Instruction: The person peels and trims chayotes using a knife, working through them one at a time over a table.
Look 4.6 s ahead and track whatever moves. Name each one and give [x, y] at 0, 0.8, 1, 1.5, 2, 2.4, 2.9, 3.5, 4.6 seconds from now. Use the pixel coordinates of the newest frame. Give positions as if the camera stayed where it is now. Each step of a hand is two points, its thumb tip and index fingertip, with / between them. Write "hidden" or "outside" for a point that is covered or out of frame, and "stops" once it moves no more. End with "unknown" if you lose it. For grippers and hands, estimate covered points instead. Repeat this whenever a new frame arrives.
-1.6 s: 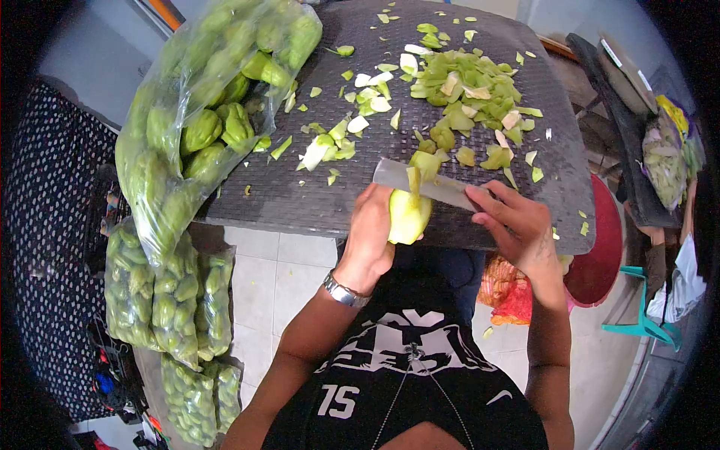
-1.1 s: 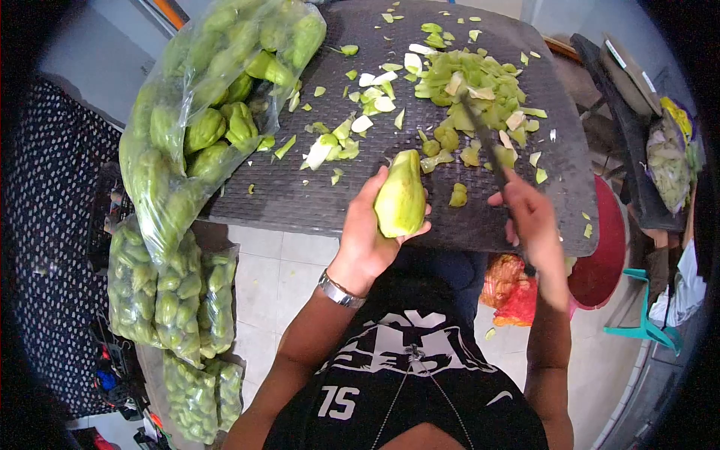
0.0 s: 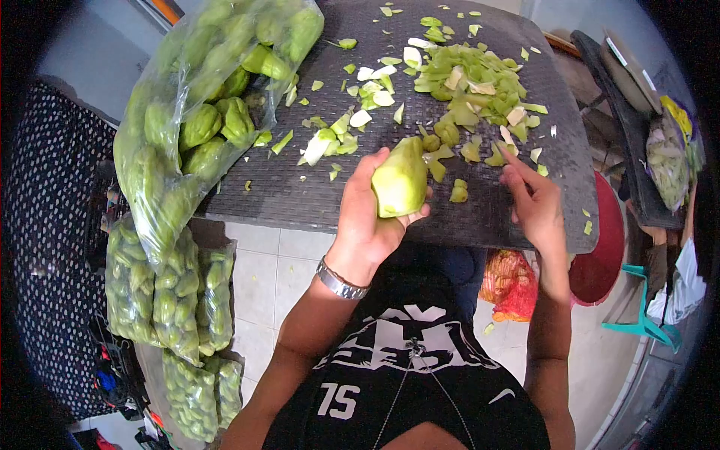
pale green chayote: [401, 180] [410, 171] [405, 182] [414, 170] [407, 176] [417, 179] [400, 186] [402, 182] [402, 178]
black-handled knife: [493, 146] [408, 203] [481, 142] [405, 202] [469, 153] [418, 196] [515, 141] [484, 144] [514, 149]
right hand: [503, 173]/[501, 151] [445, 231]/[436, 199] [500, 176]/[496, 150] [443, 239]/[435, 203] [489, 193]/[488, 165] [457, 229]/[448, 194] [527, 168]/[526, 157] [499, 189]/[500, 157] [524, 176]/[524, 159]

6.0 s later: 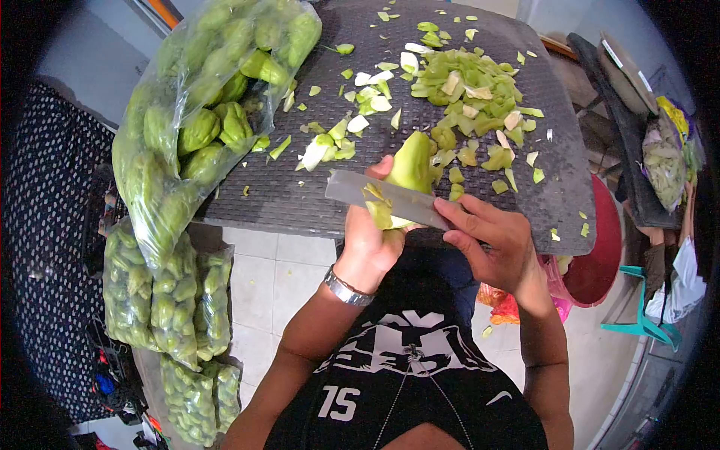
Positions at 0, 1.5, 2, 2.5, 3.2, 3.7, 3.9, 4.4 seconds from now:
pale green chayote: [411, 172] [413, 188] [408, 211] [402, 197] [381, 188] [328, 181] [338, 179] [344, 188]
black-handled knife: [407, 204] [418, 201] [457, 187] [508, 167] [486, 165] [524, 111] [502, 117] [498, 118]
left hand: [381, 157]/[417, 159] [377, 171]/[406, 172] [389, 177]/[418, 181] [380, 162]/[409, 170] [357, 162]/[395, 163] [297, 163]/[340, 151] [308, 161]/[346, 153] [316, 167]/[355, 157]
right hand: [449, 236]/[441, 201] [458, 231]/[452, 199] [492, 210]/[485, 182] [528, 171]/[505, 182] [507, 197]/[511, 204] [538, 133]/[539, 131] [524, 147]/[525, 146] [519, 145]/[521, 148]

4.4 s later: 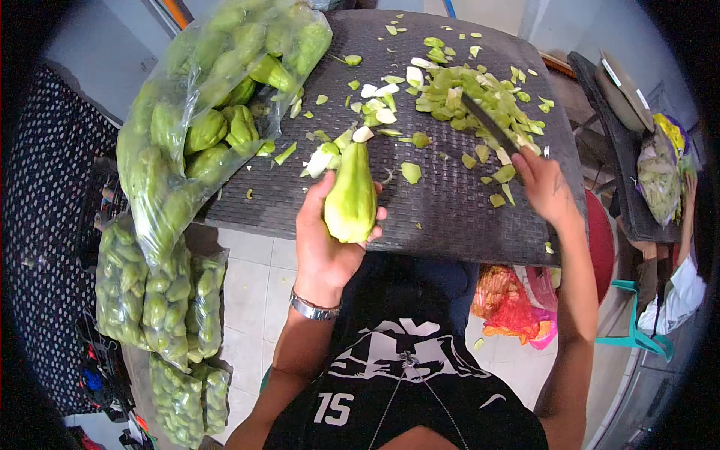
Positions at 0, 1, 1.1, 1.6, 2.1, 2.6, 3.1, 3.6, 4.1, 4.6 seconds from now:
pale green chayote: [351, 196] [399, 191] [400, 193] [405, 198] [393, 197] [401, 193] [405, 200] [394, 196] [403, 211] [396, 200]
black-handled knife: [498, 135] [395, 231] [395, 234] [397, 237] [450, 171] [401, 221] [434, 215] [428, 205] [430, 203] [437, 184]
left hand: [325, 174]/[362, 166] [375, 173]/[394, 162] [379, 173]/[395, 163] [387, 180]/[401, 167] [373, 176]/[399, 175] [377, 173]/[399, 168] [383, 178]/[408, 181] [371, 172]/[394, 174] [382, 192]/[403, 187] [379, 171]/[406, 177]
right hand: [517, 161]/[519, 164] [425, 266]/[421, 227] [424, 271]/[420, 232] [427, 272]/[424, 234] [472, 212]/[469, 190] [433, 253]/[430, 217] [469, 241]/[463, 211] [462, 238]/[460, 210] [458, 232]/[455, 200] [463, 228]/[464, 197]

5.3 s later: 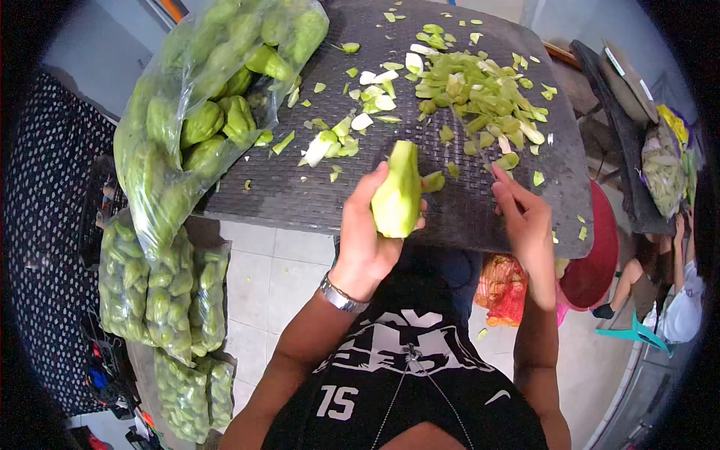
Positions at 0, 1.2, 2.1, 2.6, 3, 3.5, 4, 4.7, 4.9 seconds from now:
pale green chayote: [397, 192] [407, 189] [402, 189] [393, 193] [404, 185] [400, 194] [405, 211] [407, 213] [416, 206]
black-handled knife: [484, 157] [403, 208] [390, 231] [471, 160] [398, 227] [437, 183] [449, 172] [478, 160] [409, 226]
left hand: [380, 165]/[410, 165] [381, 163]/[415, 164] [380, 162]/[408, 168] [375, 164]/[404, 166] [383, 160]/[412, 167] [380, 160]/[414, 167] [387, 172]/[420, 183] [388, 178]/[417, 187] [391, 176]/[421, 188]
right hand: [490, 193]/[493, 166] [441, 245]/[436, 204] [423, 269]/[417, 230] [481, 204]/[483, 179] [433, 260]/[430, 222] [465, 225]/[465, 195] [480, 209]/[482, 178] [499, 202]/[498, 167] [457, 253]/[448, 218]

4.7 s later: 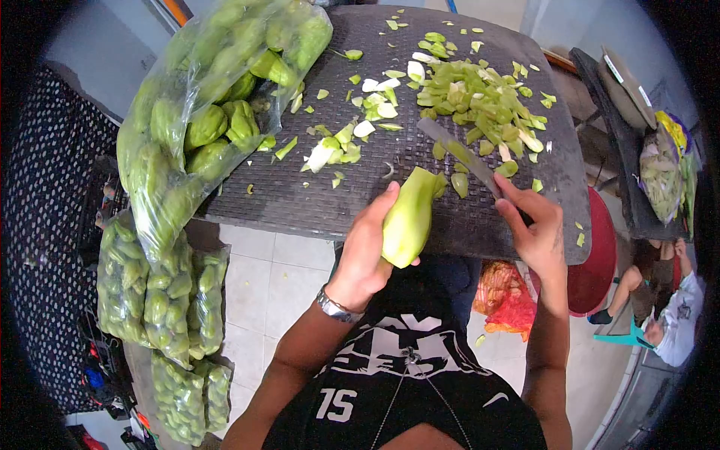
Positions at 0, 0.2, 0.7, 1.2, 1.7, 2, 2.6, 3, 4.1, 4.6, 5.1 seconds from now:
pale green chayote: [408, 219] [417, 212] [411, 219] [406, 219] [395, 207] [403, 225] [405, 220] [384, 201] [399, 200] [405, 199] [402, 206]
black-handled knife: [478, 168] [410, 232] [429, 216] [456, 207] [425, 219] [424, 201] [476, 145] [477, 174] [405, 223] [402, 238] [424, 207]
left hand: [390, 185]/[418, 194] [394, 182]/[422, 195] [383, 192]/[407, 191] [384, 187]/[412, 194] [372, 183]/[399, 187] [383, 199]/[408, 205] [410, 207]/[423, 199] [366, 169]/[395, 170] [371, 175]/[399, 175] [381, 177]/[407, 176] [372, 176]/[407, 178]
right hand: [498, 209]/[498, 175] [457, 259]/[449, 224] [465, 245]/[461, 211] [492, 235]/[489, 205] [460, 246]/[457, 217] [456, 229]/[454, 197] [493, 184]/[493, 164] [489, 200]/[477, 189] [437, 258]/[437, 218] [434, 268]/[434, 227] [456, 244]/[459, 209]

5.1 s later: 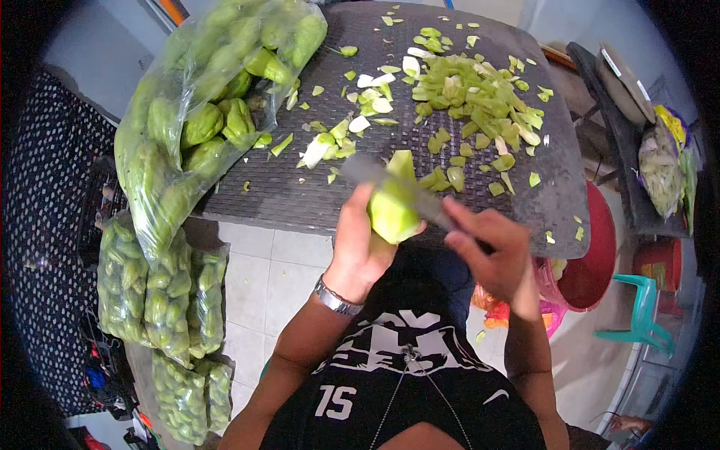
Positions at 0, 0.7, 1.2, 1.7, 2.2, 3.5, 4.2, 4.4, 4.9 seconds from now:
pale green chayote: [396, 200] [395, 190] [399, 199] [401, 210] [399, 211] [372, 205] [314, 164] stops
black-handled knife: [419, 200] [415, 223] [410, 216] [410, 225] [404, 215] [503, 183] [485, 156] stops
left hand: [366, 171]/[401, 172] [369, 170]/[395, 170] [374, 177]/[404, 178] [377, 187]/[404, 187] [364, 186]/[395, 184] [355, 175]/[391, 175] [294, 149]/[320, 134] stops
right hand: [451, 238]/[454, 203] [448, 249]/[447, 213] [447, 252]/[448, 215] [447, 251]/[445, 213] [440, 249]/[443, 211] [517, 197]/[500, 208] [496, 181]/[509, 161] [439, 217]/[442, 199] [437, 190]/[445, 176]

